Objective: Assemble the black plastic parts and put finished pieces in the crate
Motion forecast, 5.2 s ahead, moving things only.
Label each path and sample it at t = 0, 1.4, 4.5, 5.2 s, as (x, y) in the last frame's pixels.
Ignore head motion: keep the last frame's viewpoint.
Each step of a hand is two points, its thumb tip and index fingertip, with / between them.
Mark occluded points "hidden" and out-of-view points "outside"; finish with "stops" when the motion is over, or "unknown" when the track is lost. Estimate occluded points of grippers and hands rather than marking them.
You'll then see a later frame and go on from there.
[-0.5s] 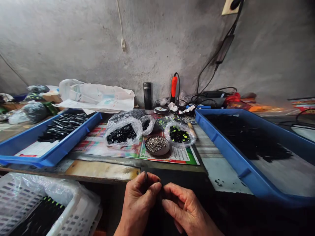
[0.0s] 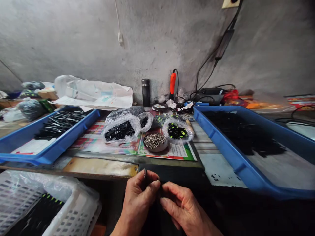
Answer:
black plastic body piece: (147, 178) (162, 188) (116, 175) (145, 189)
thin black plastic arm: hidden hidden (133, 154) (155, 179)
left hand: (162, 180)/(158, 182) (166, 192)/(167, 199) (113, 175)/(119, 183) (145, 192)/(146, 200)
right hand: (159, 196)/(163, 205) (162, 197)/(158, 186) (134, 155)/(132, 156) (154, 173)/(157, 175)

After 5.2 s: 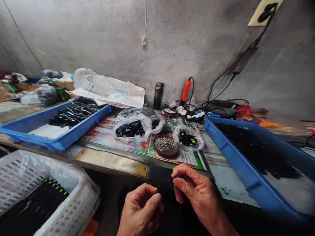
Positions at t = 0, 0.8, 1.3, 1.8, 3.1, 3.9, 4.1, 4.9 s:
black plastic body piece: (160, 190) (171, 205) (173, 203) (166, 190) (152, 181) (160, 186) (160, 188) (160, 192)
thin black plastic arm: (171, 182) (178, 194) (174, 196) (170, 181) (154, 173) (162, 177) (164, 179) (163, 181)
left hand: (163, 192)/(159, 201) (178, 208)/(175, 216) (178, 205)/(171, 217) (170, 191)/(164, 201) (155, 181)/(150, 190) (164, 187)/(159, 195) (167, 189)/(162, 197) (166, 194)/(163, 202)
right hand: (172, 176)/(172, 178) (172, 193)/(175, 196) (171, 187)/(172, 197) (171, 172)/(168, 177) (169, 154)/(169, 157) (167, 185)/(167, 192) (168, 184)/(168, 193) (163, 188)/(167, 195)

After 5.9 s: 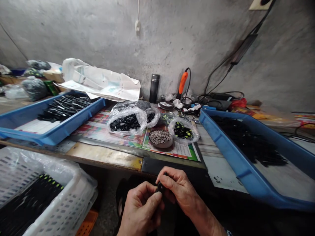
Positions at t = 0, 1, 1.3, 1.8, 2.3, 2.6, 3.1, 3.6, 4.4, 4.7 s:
right hand: (158, 175)/(158, 187) (157, 186)/(156, 186) (158, 180)/(156, 182) (162, 172)/(160, 185) (160, 187)/(158, 184) (161, 183)/(160, 184) (163, 173)/(162, 187) (161, 184)/(160, 183) (164, 176)/(160, 183) (162, 185)/(160, 183)

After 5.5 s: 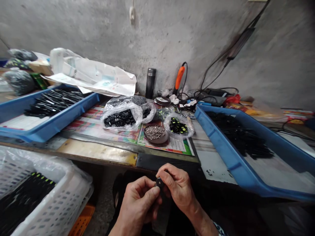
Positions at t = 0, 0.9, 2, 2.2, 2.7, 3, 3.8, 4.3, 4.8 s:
black plastic body piece: (159, 184) (156, 169) (154, 164) (153, 163) (160, 176) (160, 178) (160, 180) stops
thin black plastic arm: hidden (163, 164) (157, 157) (156, 156) (165, 168) (165, 169) (164, 171) stops
small black and green cap: hidden hidden hidden (180, 139) (164, 179) (164, 180) (162, 180) stops
left hand: (165, 186)/(158, 195) (157, 176)/(160, 171) unknown
right hand: (159, 169)/(159, 180) (156, 165)/(156, 170) (186, 129)/(184, 130) (181, 139)/(180, 142) (163, 178)/(166, 182) (163, 179)/(166, 183) (161, 180)/(165, 183) (162, 182)/(168, 173) (162, 172)/(172, 175)

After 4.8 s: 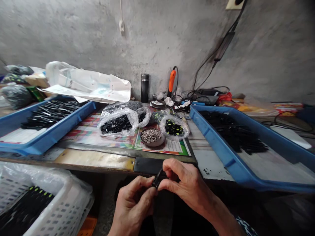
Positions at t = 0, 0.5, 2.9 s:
black plastic body piece: (155, 184) (151, 182) (143, 173)
thin black plastic arm: (159, 175) (154, 172) (145, 164)
small black and green cap: (157, 186) (154, 183) (145, 173)
left hand: (158, 188)/(158, 192) (154, 183)/(154, 187) (144, 174)/(146, 178)
right hand: (157, 175)/(167, 177) (160, 186)/(157, 186) (148, 175)/(149, 171)

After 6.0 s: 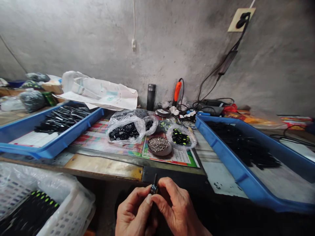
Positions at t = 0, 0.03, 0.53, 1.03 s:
right hand: (159, 194)/(158, 191) (159, 194)/(158, 191) (153, 193)/(153, 194) (153, 187)/(155, 199)

